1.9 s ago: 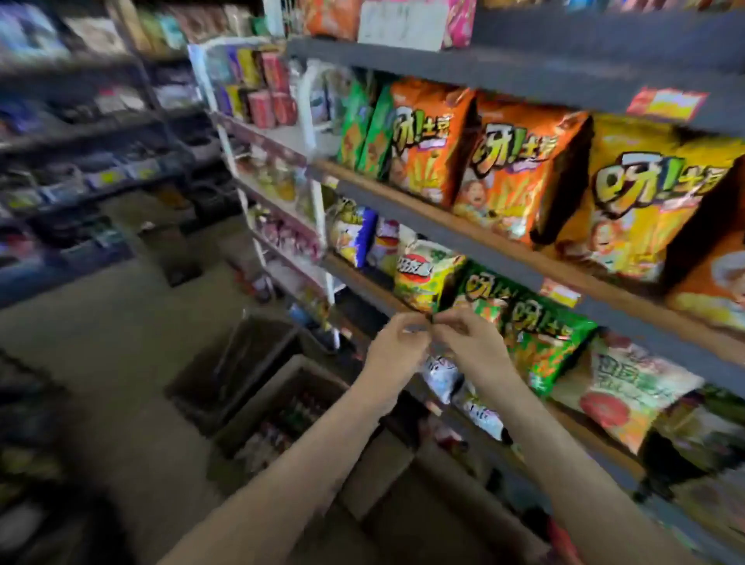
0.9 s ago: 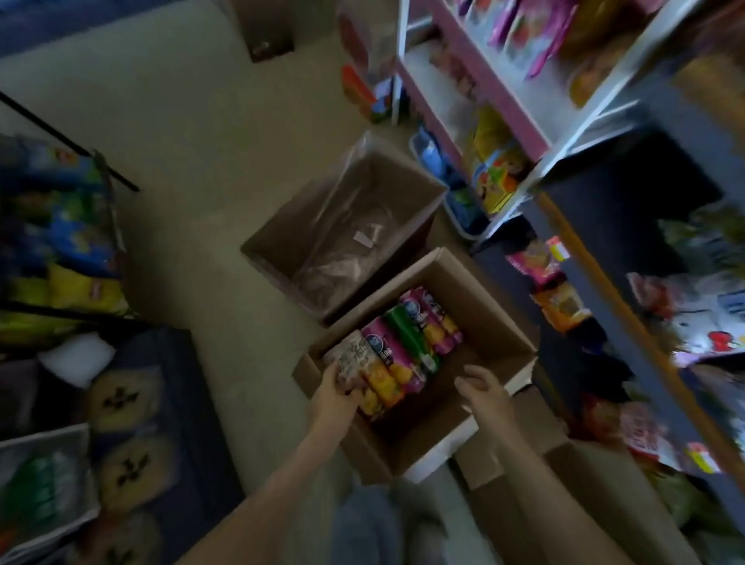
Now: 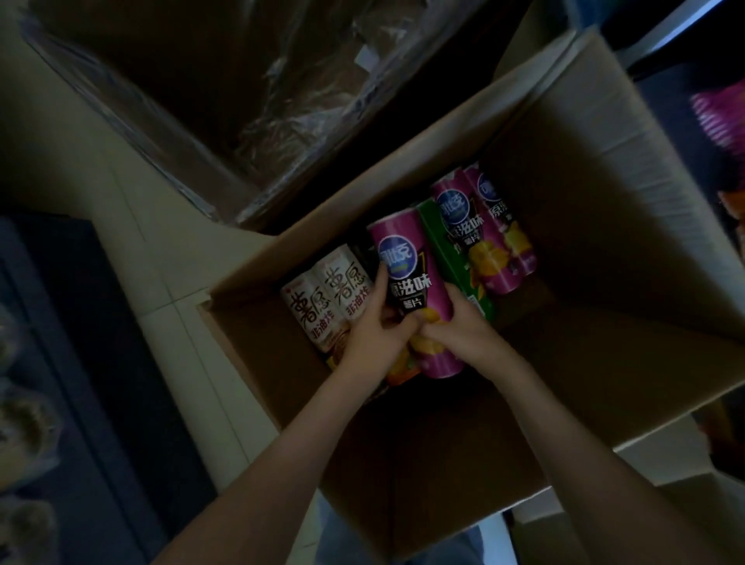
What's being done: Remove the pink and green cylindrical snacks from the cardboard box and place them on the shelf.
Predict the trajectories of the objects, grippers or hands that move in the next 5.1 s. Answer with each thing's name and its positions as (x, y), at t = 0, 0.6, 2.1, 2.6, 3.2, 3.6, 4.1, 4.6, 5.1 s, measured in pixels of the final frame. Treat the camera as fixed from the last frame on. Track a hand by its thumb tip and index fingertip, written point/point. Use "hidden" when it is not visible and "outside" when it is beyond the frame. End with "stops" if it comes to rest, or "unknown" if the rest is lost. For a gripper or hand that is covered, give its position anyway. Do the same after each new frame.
right hand: (406, 322)/(420, 284) (457, 289)/(488, 252) unknown

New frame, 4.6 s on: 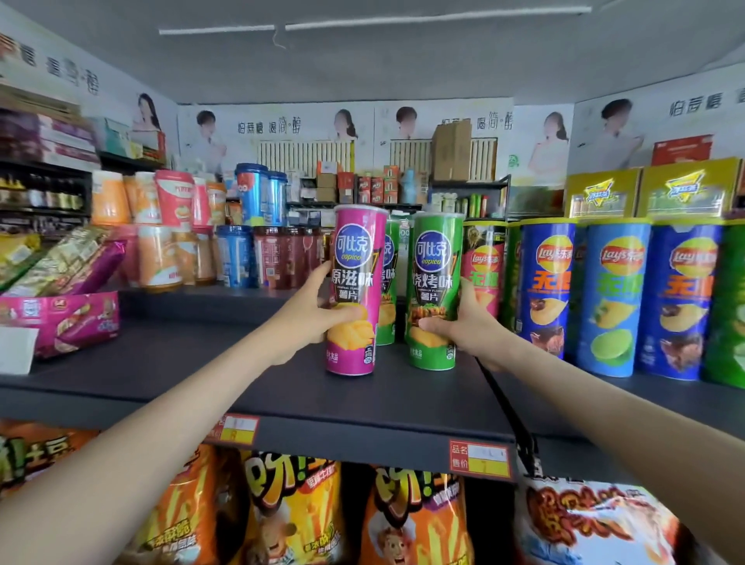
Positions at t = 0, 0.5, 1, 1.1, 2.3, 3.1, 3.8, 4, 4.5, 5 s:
left hand: (364, 309)/(337, 259) (386, 333)/(347, 268) (387, 331)/(349, 270) (388, 330)/(347, 268) outside outside outside outside outside outside
right hand: (420, 325)/(446, 281) (412, 350)/(437, 312) (404, 352)/(431, 317) (402, 356)/(431, 321) outside outside outside outside outside outside

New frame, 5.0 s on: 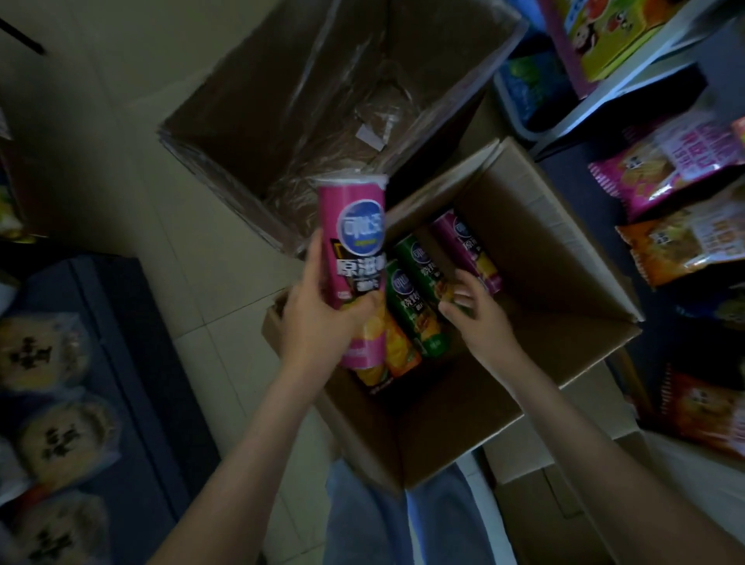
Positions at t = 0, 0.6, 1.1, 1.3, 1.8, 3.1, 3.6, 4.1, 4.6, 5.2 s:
pink Copico chip can: (356, 271) (343, 276) (344, 276) (377, 268) hidden hidden hidden hidden hidden hidden
green Copico chip can: (413, 309) (405, 301) (439, 302) (521, 295) hidden hidden hidden hidden hidden hidden
left hand: (386, 294)/(320, 221) (363, 306)/(313, 238) (366, 309)/(312, 235) (408, 311)/(347, 194) unknown
right hand: (439, 303)/(453, 268) (406, 318)/(414, 282) (426, 312)/(452, 268) (495, 307)/(545, 242) unknown

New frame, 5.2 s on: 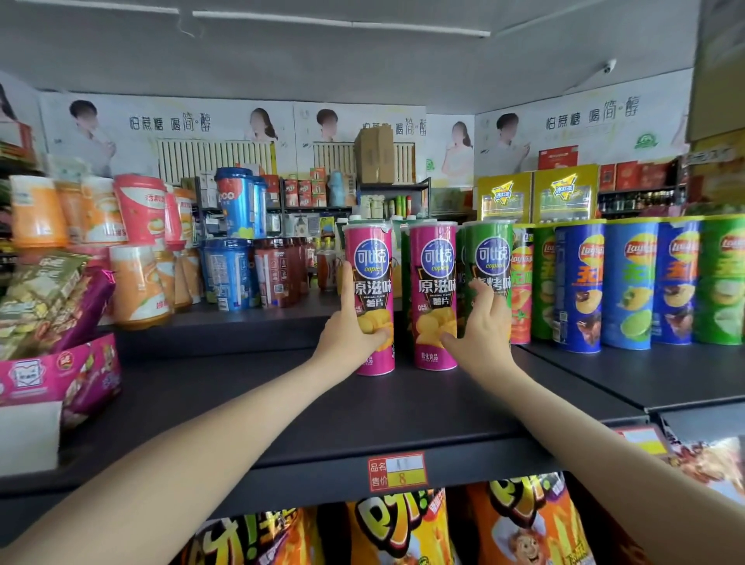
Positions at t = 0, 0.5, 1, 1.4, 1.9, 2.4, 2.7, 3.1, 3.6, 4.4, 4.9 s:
left hand: (389, 329)/(346, 262) (398, 338)/(356, 268) outside unknown
right hand: (446, 336)/(470, 286) (445, 346)/(462, 293) outside unknown

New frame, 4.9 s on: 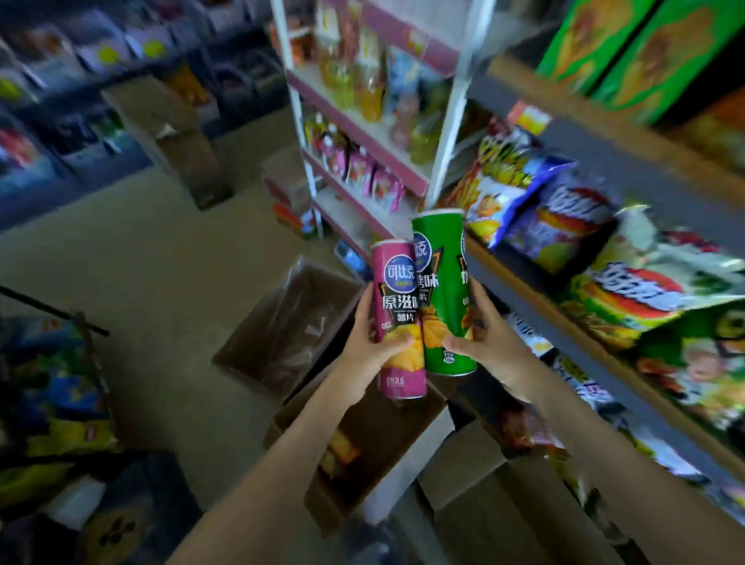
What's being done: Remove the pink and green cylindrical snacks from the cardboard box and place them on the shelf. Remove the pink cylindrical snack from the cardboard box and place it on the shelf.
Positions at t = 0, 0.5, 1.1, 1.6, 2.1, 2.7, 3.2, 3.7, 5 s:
pink Copico chip can: (398, 319) outside hidden hidden hidden hidden hidden hidden hidden
left hand: (415, 346)/(383, 290) outside unknown

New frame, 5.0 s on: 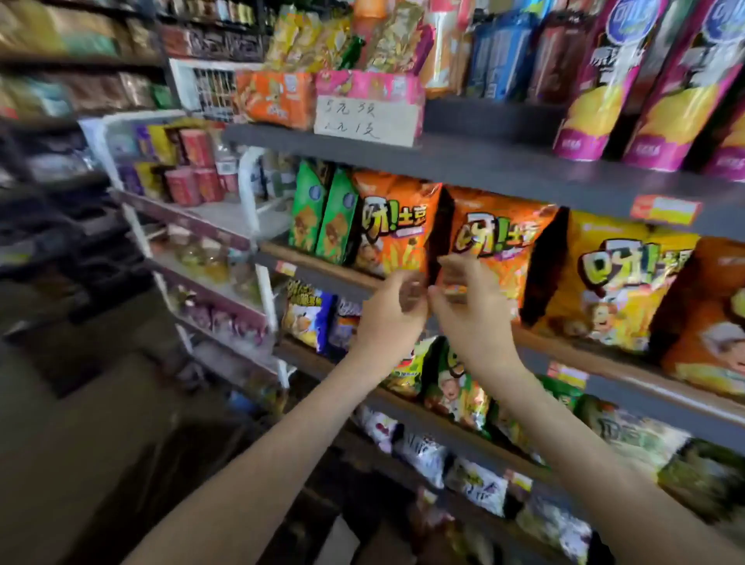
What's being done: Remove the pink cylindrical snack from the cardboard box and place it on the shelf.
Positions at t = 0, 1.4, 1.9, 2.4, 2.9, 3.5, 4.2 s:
pink Copico chip can: hidden (274, 525) (276, 536) (247, 491) (263, 397) (445, 230) (577, 36)
left hand: (423, 296)/(427, 280) outside outside (255, 503)/(231, 491) (264, 413)/(246, 374) (452, 261)/(430, 198) (594, 64)/(562, 30)
right hand: (435, 287)/(439, 261) (280, 547)/(286, 511) (281, 562)/(293, 531) (243, 517)/(265, 486) (249, 427)/(275, 388) (421, 284)/(462, 222) (538, 87)/(598, 27)

